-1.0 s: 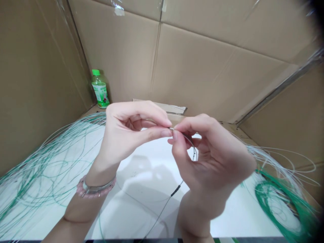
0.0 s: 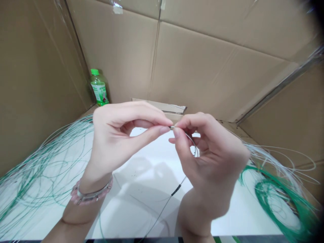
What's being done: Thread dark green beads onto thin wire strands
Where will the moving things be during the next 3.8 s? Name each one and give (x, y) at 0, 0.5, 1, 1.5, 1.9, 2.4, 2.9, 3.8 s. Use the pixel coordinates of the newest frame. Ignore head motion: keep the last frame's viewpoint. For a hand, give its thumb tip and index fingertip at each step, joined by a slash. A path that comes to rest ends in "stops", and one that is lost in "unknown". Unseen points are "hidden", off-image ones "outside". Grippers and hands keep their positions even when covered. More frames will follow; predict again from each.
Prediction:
beaded green and white wire strands: (176, 190) (174, 190) (173, 190) (170, 187) (170, 186) (168, 188) stops
dark green bead: (170, 127) (171, 127) (170, 125) (168, 120) (170, 119) (173, 121) (169, 120) (166, 117)
left hand: (168, 132)/(176, 127) (168, 132)/(177, 125) (169, 128)/(178, 124) (166, 122)/(174, 118) (171, 121)/(174, 117) (170, 128)/(181, 120) (171, 121)/(176, 119) (182, 126)/(181, 103)
right hand: (175, 130)/(176, 134) (171, 132)/(172, 133) (175, 127)/(175, 133) (178, 123)/(175, 128) (174, 120)/(175, 125) (176, 119)/(177, 127) (174, 120)/(177, 128) (166, 124)/(175, 123)

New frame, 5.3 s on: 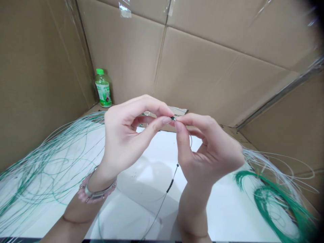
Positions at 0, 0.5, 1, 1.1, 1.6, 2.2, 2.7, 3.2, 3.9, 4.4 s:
beaded green and white wire strands: (170, 186) (171, 189) (172, 189) (172, 189) (169, 191) (168, 193) (169, 192) (169, 190) stops
dark green bead: (173, 118) (175, 120) (176, 122) (176, 121) (179, 123) (175, 119) (173, 118) (178, 123) stops
left hand: (170, 119)/(179, 116) (170, 121)/(178, 120) (171, 123)/(180, 124) (171, 123)/(180, 123) (178, 122)/(184, 122) (177, 119)/(181, 120) (176, 119)/(180, 120) (177, 126)/(186, 122) (178, 128)/(187, 124) (176, 126)/(186, 127)
right hand: (177, 125)/(172, 122) (180, 125)/(174, 120) (182, 123)/(177, 126) (182, 124)/(178, 126) (187, 123)/(187, 126) (188, 118)/(187, 123) (192, 121)/(186, 124) (185, 126)/(177, 128) (185, 128)/(177, 129) (188, 126)/(179, 129)

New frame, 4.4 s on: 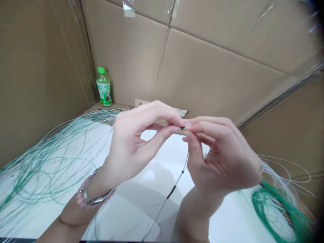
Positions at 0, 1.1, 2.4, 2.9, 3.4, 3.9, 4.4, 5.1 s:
beaded green and white wire strands: (171, 192) (170, 193) hidden hidden (245, 206) (194, 201) (191, 200) (194, 201)
right hand: (191, 129)/(183, 131) (185, 130)/(191, 124) unknown

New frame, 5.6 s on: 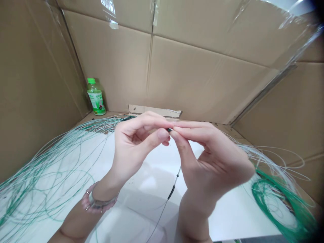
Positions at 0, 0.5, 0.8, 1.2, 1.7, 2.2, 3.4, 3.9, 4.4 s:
beaded green and white wire strands: (171, 192) (168, 191) (169, 191) (169, 193) (169, 193) (167, 196) hidden hidden (233, 210)
right hand: (176, 130)/(173, 135) (174, 133)/(169, 135) (179, 132)/(170, 137) (179, 131)/(170, 138) (174, 132)/(173, 135) (169, 136)/(174, 123) unknown

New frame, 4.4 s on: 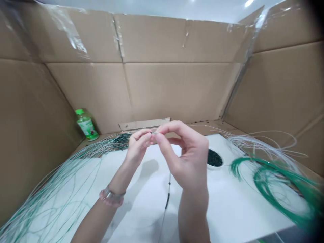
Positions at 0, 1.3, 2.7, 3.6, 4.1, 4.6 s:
beaded green and white wire strands: (168, 201) (119, 213) (118, 207) (123, 206) (127, 203) (138, 205)
right hand: (157, 137)/(156, 139) (129, 154)/(116, 153) (129, 146)/(118, 148) (131, 145)/(124, 148) (127, 144)/(124, 144) (136, 145)/(135, 149)

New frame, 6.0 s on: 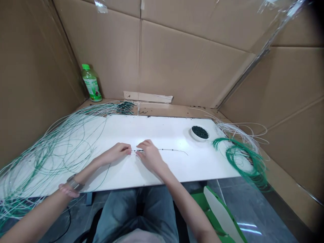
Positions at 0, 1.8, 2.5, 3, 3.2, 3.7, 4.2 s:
beaded green and white wire strands: (138, 151) (148, 151) (164, 150) (167, 152) (169, 151) (164, 153) (164, 154)
right hand: (137, 150)/(139, 146) (173, 157)/(173, 154) (179, 153)/(179, 152) (181, 148)/(179, 146) (179, 146)/(177, 145) (173, 148)/(171, 147) (173, 147)/(171, 146)

